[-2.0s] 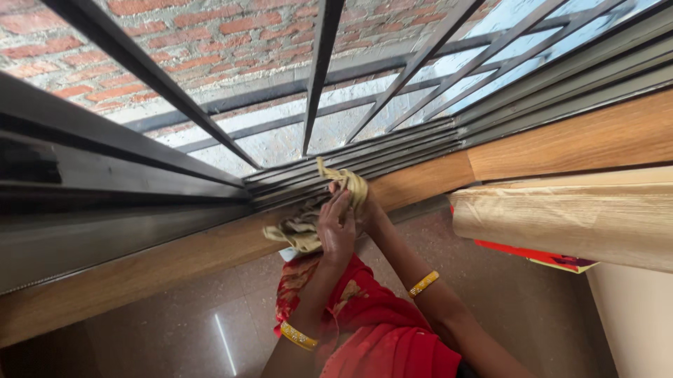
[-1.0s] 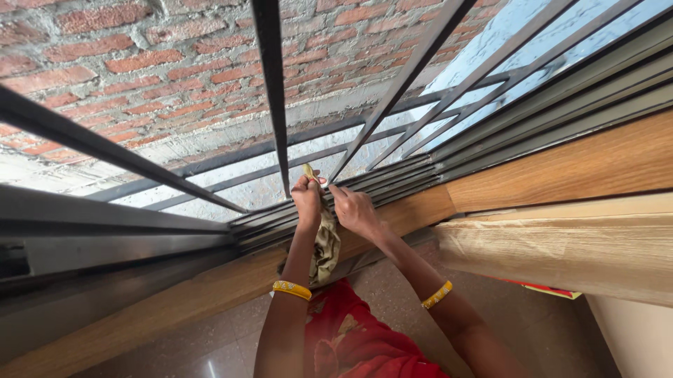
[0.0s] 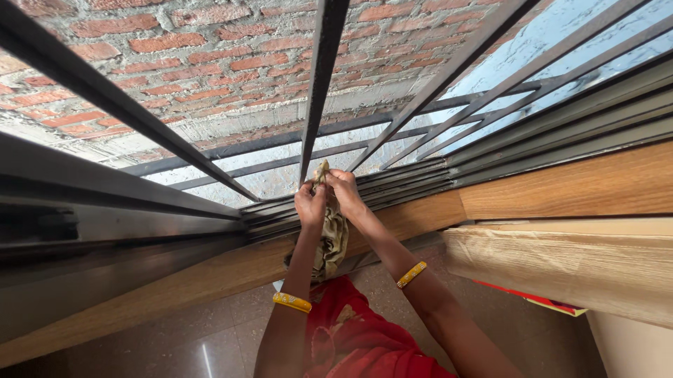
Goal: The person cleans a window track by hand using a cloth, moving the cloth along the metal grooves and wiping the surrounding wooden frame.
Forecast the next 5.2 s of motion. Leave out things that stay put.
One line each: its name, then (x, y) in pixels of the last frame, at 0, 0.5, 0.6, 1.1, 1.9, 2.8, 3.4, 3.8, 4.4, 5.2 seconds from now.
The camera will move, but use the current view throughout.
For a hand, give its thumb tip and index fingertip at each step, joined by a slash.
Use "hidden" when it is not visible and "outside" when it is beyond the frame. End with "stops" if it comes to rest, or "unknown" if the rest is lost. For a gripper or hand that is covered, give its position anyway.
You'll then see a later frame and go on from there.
beige cleaning cloth: (331, 228) (334, 230) (331, 232) (335, 221) (334, 217) (332, 212) (329, 230) (317, 243) (327, 241) (342, 240)
left hand: (322, 185)/(319, 180) (327, 159)/(322, 160) (327, 154)/(322, 152) (315, 148)/(319, 142) (315, 147)/(320, 144) (325, 152)/(326, 143) (317, 161)/(323, 161) (347, 222)/(356, 220) (316, 271)/(316, 239) (338, 262)/(331, 249)
right hand: (326, 174)/(318, 176) (362, 152)/(354, 149) (357, 135)/(346, 132) (335, 118)/(324, 116) (324, 132)/(320, 123) (336, 116)/(340, 128) (337, 135)/(332, 125) (365, 191)/(360, 186) (372, 203)/(373, 206) (361, 214)/(351, 209)

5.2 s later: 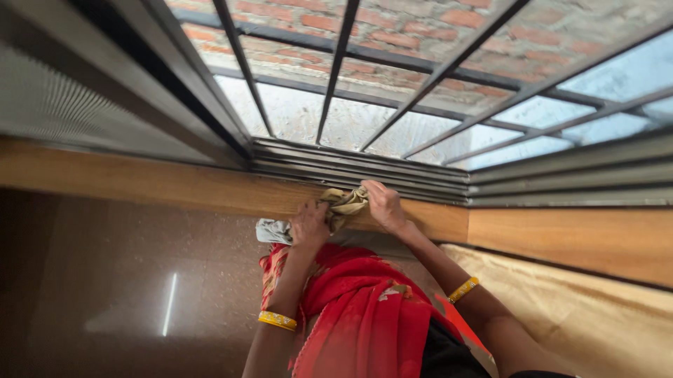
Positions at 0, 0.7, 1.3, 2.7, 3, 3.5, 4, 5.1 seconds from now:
beige cleaning cloth: (341, 205) (366, 205) (362, 182) (400, 172) (401, 174) (398, 171) (367, 187) (358, 193)
left hand: (325, 220)/(326, 206) (370, 195)/(364, 196) (329, 159)/(332, 158) (296, 165)/(294, 168) (292, 157)/(288, 161) (297, 155)/(296, 160) (274, 150)/(269, 157) (280, 171)/(270, 155)
right hand: (370, 192)/(364, 183) (352, 178)/(348, 167) (366, 186)/(373, 155) (352, 171)/(351, 170) (348, 169)/(343, 167) (346, 166)/(336, 161) (312, 169)/(309, 169) (302, 170)/(302, 171)

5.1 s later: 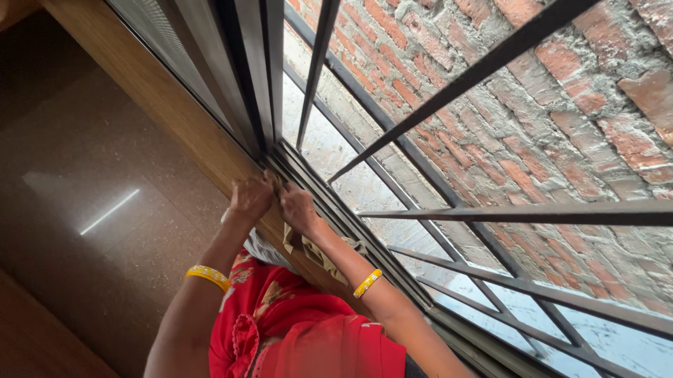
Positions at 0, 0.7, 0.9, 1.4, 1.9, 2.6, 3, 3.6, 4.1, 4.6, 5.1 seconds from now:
beige cleaning cloth: (319, 248) (320, 250) (319, 249) (315, 247) (315, 247) (310, 246) (306, 253) (305, 279) (336, 292) (336, 297) (325, 291)
left hand: (265, 186)/(266, 166) (271, 186)/(268, 174) (268, 182)/(268, 178) (264, 192)/(262, 172) (275, 192)/(272, 185) (259, 195)/(262, 181) (265, 216)/(267, 204) (285, 250)/(286, 242) (322, 268)/(323, 260) (322, 282)/(328, 262) (308, 276)/(311, 270)
right hand: (283, 198)/(283, 198) (280, 198)/(284, 192) (284, 197)/(281, 187) (281, 200)/(283, 179) (279, 191)/(276, 188) (277, 195)/(285, 202) (290, 215)/(291, 221) (306, 259)/(311, 258) (343, 280)/(343, 278) (348, 284)/(345, 283) (318, 291)/(326, 282)

